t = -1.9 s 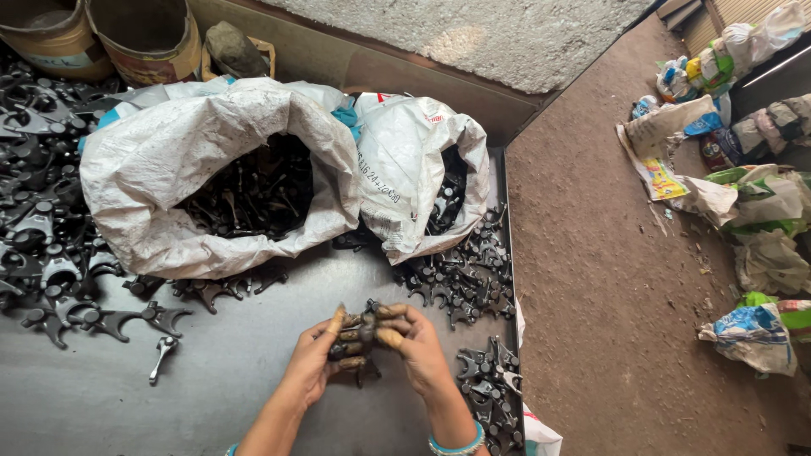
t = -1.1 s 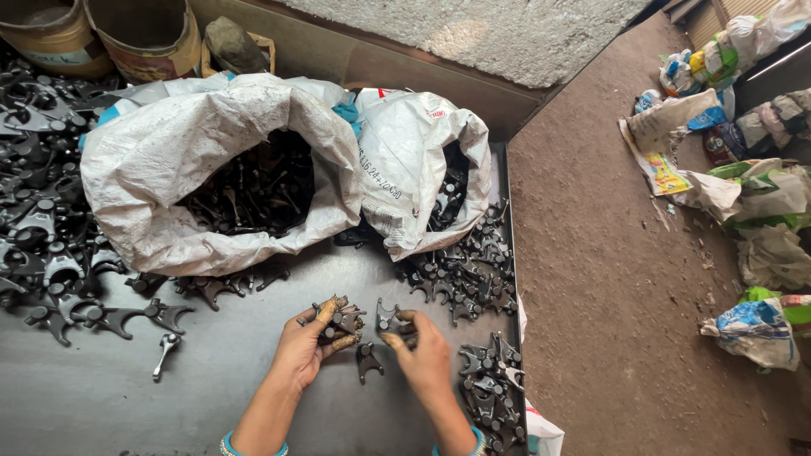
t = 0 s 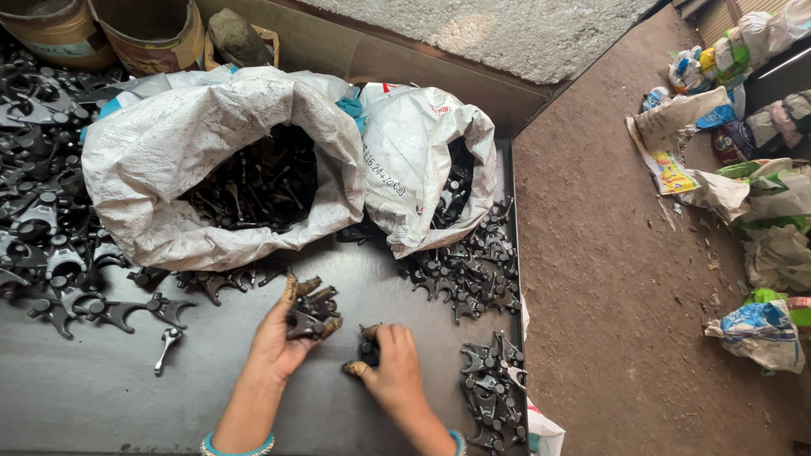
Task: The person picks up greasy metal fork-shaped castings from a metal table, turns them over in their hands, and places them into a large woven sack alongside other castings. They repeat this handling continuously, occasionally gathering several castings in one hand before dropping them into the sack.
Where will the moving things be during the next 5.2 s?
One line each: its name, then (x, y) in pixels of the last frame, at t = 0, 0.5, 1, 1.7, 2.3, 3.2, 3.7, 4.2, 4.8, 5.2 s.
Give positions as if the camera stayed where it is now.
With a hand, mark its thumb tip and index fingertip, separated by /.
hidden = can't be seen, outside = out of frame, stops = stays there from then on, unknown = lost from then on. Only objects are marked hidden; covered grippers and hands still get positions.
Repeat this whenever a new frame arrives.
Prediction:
bunch of dark fork castings: (310, 314) (352, 354) (251, 185) hidden hidden hidden hidden hidden hidden hidden
heap of fork castings: (466, 271) (466, 271) (458, 264) (335, 289) (340, 277) (375, 294) (374, 288) (362, 282) stops
bunch of dark fork castings: hidden hidden hidden hidden hidden hidden hidden (395, 364) (340, 342) (331, 334)
left hand: (292, 291)/(309, 284) (338, 324)/(356, 327) (202, 187)/(251, 165) (318, 323)/(296, 280) (361, 323)/(326, 259) (389, 371)/(385, 328) (362, 338)/(358, 311) (381, 360)/(382, 334) (334, 324)/(339, 317) (316, 321)/(325, 313)
right hand: (356, 367)/(371, 336) (376, 350)/(378, 332) (441, 299)/(486, 253) (420, 270)/(435, 262) (457, 255)/(479, 243) (447, 318)/(450, 310) (415, 383)/(430, 361) (412, 369)/(410, 359) (398, 361)/(413, 337) (400, 391)/(417, 369)

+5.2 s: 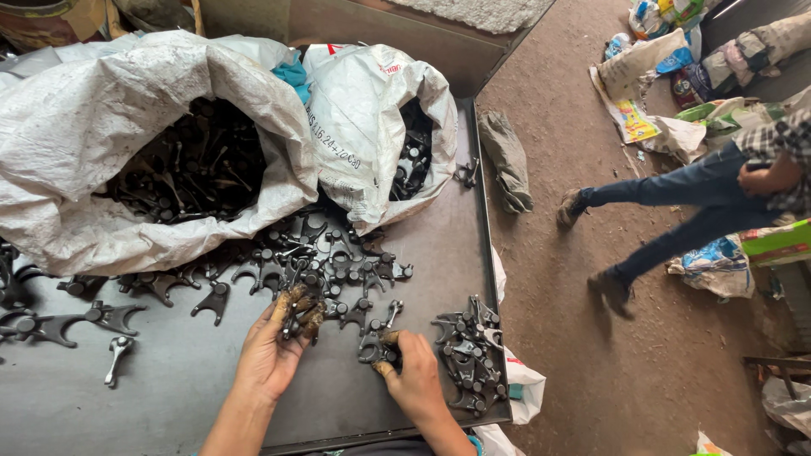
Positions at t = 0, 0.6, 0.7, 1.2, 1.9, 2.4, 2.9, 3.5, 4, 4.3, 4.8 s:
bunch of dark fork castings: (300, 317) (333, 340) (351, 347) (324, 345) (334, 341) (315, 339) (323, 348) (300, 315) (289, 284) hidden hidden
left hand: (282, 306)/(292, 296) (321, 318)/(341, 318) (323, 322)/(348, 329) (308, 323)/(324, 318) (319, 313)/(348, 317) (292, 307)/(330, 312) (294, 324)/(330, 322) (261, 298)/(293, 286) (240, 257)/(283, 256) (153, 156)/(183, 133) (311, 316)/(328, 312)
right hand: (377, 365)/(392, 341) (389, 339)/(388, 322) (379, 347)/(383, 324) (386, 311)/(402, 284) (396, 324)/(409, 301) (389, 322)/(402, 301) (358, 319)/(362, 297) (371, 330)/(370, 313) (345, 307)/(349, 289) (336, 317)/(340, 296) (365, 317)/(361, 304)

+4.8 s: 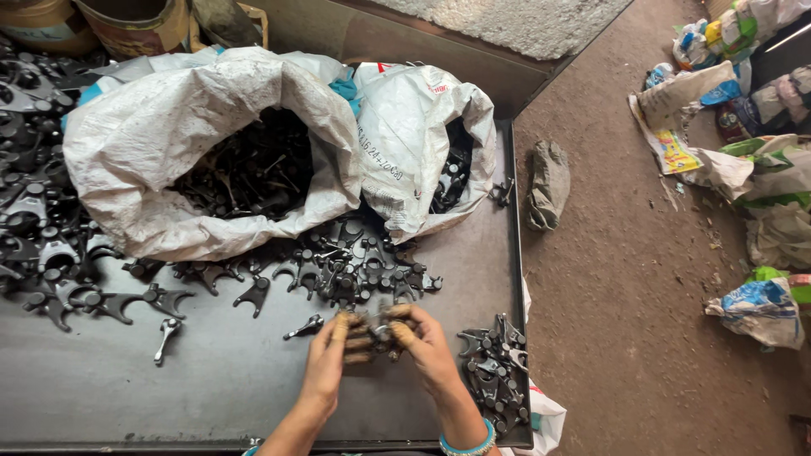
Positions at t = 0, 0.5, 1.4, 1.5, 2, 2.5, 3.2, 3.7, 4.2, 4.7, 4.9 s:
bunch of dark fork castings: (380, 332) (372, 317) (353, 343) (339, 346) (340, 342) (312, 337) (332, 328) (332, 332) (332, 335) (353, 342) (363, 347)
dark fork casting: hidden hidden hidden (382, 313) (416, 326) (386, 340) hidden hidden hidden hidden hidden
left hand: (343, 319)/(359, 318) (298, 333)/(279, 315) (343, 319)/(359, 321) (336, 320)/(347, 318) (347, 321)/(350, 319) (304, 312)/(320, 309) (309, 292)/(349, 296) (309, 296)/(347, 302) (312, 307)/(343, 305) (333, 307)/(371, 313) (346, 305)/(384, 311)
right hand: (395, 325)/(391, 313) (366, 332)/(383, 304) (398, 333)/(383, 313) (391, 338)/(381, 316) (431, 322)/(421, 314) (390, 349)/(393, 330) (379, 319)/(386, 299) (388, 332)/(390, 313) (379, 330)/(392, 312) (410, 319)/(404, 312) (398, 301)/(408, 276)

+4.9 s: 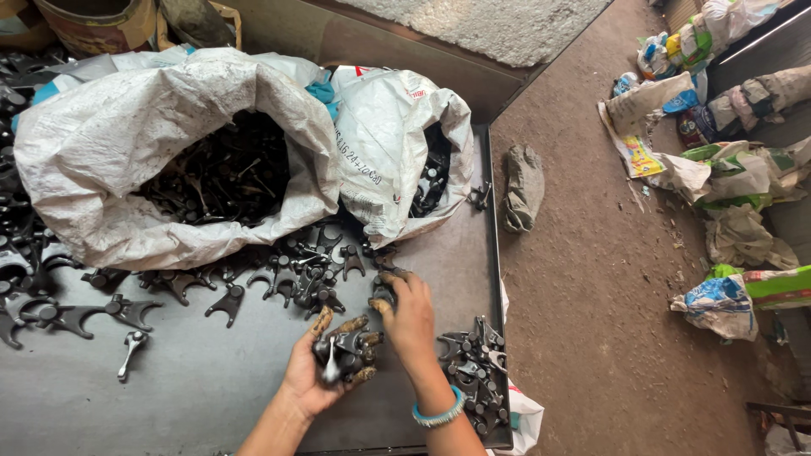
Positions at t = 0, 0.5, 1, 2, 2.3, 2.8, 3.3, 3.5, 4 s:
bunch of dark fork castings: (342, 355) (214, 161) hidden hidden hidden hidden hidden hidden hidden
bunch of dark fork castings: (383, 294) (376, 325) (341, 332) (316, 328) (333, 346) (309, 354) (302, 352) (287, 343) (325, 349)
dark fork casting: hidden (401, 285) (401, 285) (401, 285) (400, 291) (396, 310) (339, 314) (359, 323) (379, 325)
left hand: (324, 312)/(362, 318) (175, 163)/(187, 139) (315, 314)/(327, 307) (331, 318)/(328, 299) (310, 318)/(339, 320) (308, 320)/(326, 321) (302, 326)/(314, 322) (286, 320)/(287, 295) (332, 327)/(336, 311)
right hand: (377, 307)/(387, 282) (368, 340)/(377, 310) (367, 330)/(367, 306) (390, 327)/(392, 313) (386, 321)/(390, 296) (408, 308)/(406, 301) (346, 330)/(345, 303) (369, 341)/(358, 320) (383, 342)/(387, 321)

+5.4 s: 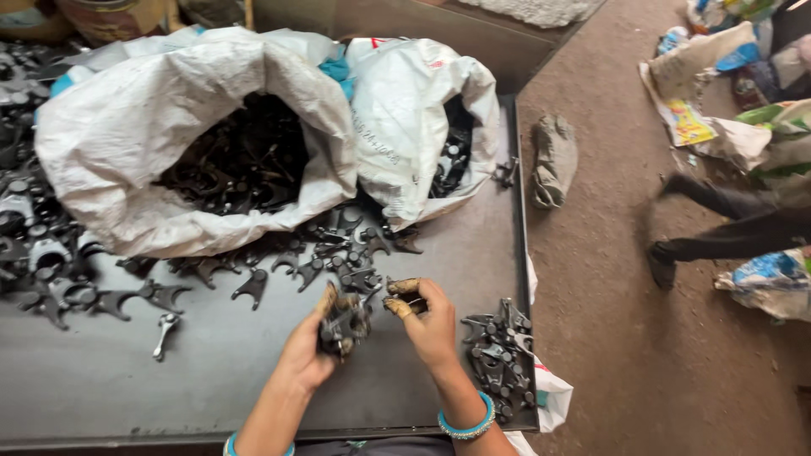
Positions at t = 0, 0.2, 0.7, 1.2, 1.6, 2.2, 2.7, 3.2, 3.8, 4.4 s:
bunch of dark fork castings: (342, 327) (290, 242) hidden hidden hidden hidden hidden hidden hidden hidden
grey fork casting: (408, 301) (366, 308) (382, 304) (394, 328) (407, 321) (401, 310) hidden hidden hidden hidden
bunch of dark fork castings: hidden hidden hidden (367, 288) (383, 318) (361, 314) (336, 316) (275, 303) (298, 287) (333, 327)
left hand: (325, 292)/(346, 298) (253, 213)/(282, 208) (340, 273)/(332, 252) (355, 303)/(355, 280) (364, 301)/(378, 299) (353, 297)/(368, 298) (324, 298)/(337, 291) (288, 287)/(283, 267) (317, 290)/(305, 266) (354, 321)/(353, 295)
right hand: (387, 302)/(393, 287) (366, 321)/(369, 292) (401, 327)/(404, 300) (391, 336)/(400, 323) (421, 318)/(411, 311) (399, 320)/(399, 295) (385, 282)/(389, 271) (336, 260)/(328, 236) (416, 305)/(402, 293) (418, 304)/(414, 289)

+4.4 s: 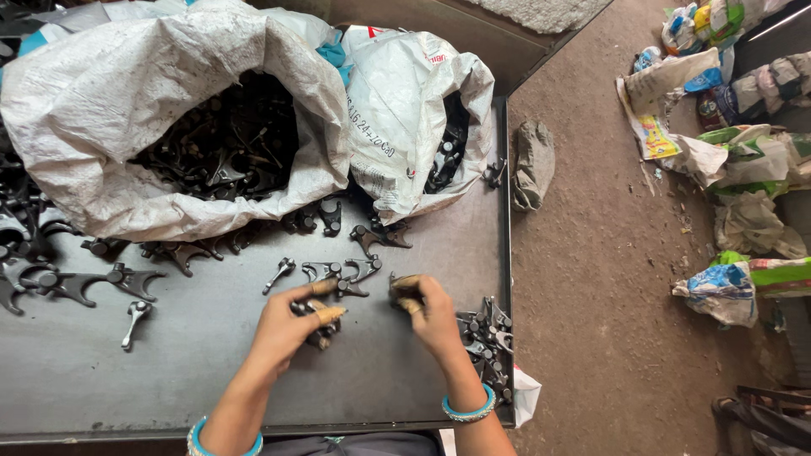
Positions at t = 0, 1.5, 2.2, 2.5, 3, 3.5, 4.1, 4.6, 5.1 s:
bunch of dark fork castings: (317, 320) (361, 334) (369, 353) (265, 327) (291, 322) (348, 339) (332, 329) (307, 321) (328, 329)
shiny fork casting: (279, 275) (279, 275) (279, 275) (279, 275) (309, 275) hidden hidden hidden hidden
dark fork casting: (400, 293) (420, 303) (408, 331) (384, 331) (398, 319) hidden hidden hidden hidden
grey fork casting: (362, 269) (362, 269) (362, 269) (362, 269) (362, 269) (375, 273) (395, 289) hidden hidden
left hand: (339, 315)/(338, 288) (351, 308)/(362, 313) (373, 327)/(383, 325) (284, 309)/(275, 272) (307, 298)/(310, 280) (333, 299)/(360, 304) (314, 295)/(337, 297) (286, 295)/(307, 291) (307, 303)/(323, 300)
right hand: (404, 300)/(400, 285) (411, 318)/(426, 293) (415, 340)/(423, 327) (488, 336)/(496, 327) (399, 311)/(400, 296) (386, 293)/(377, 275) (408, 290)/(405, 280) (355, 307)/(360, 280) (352, 289)/(350, 274)

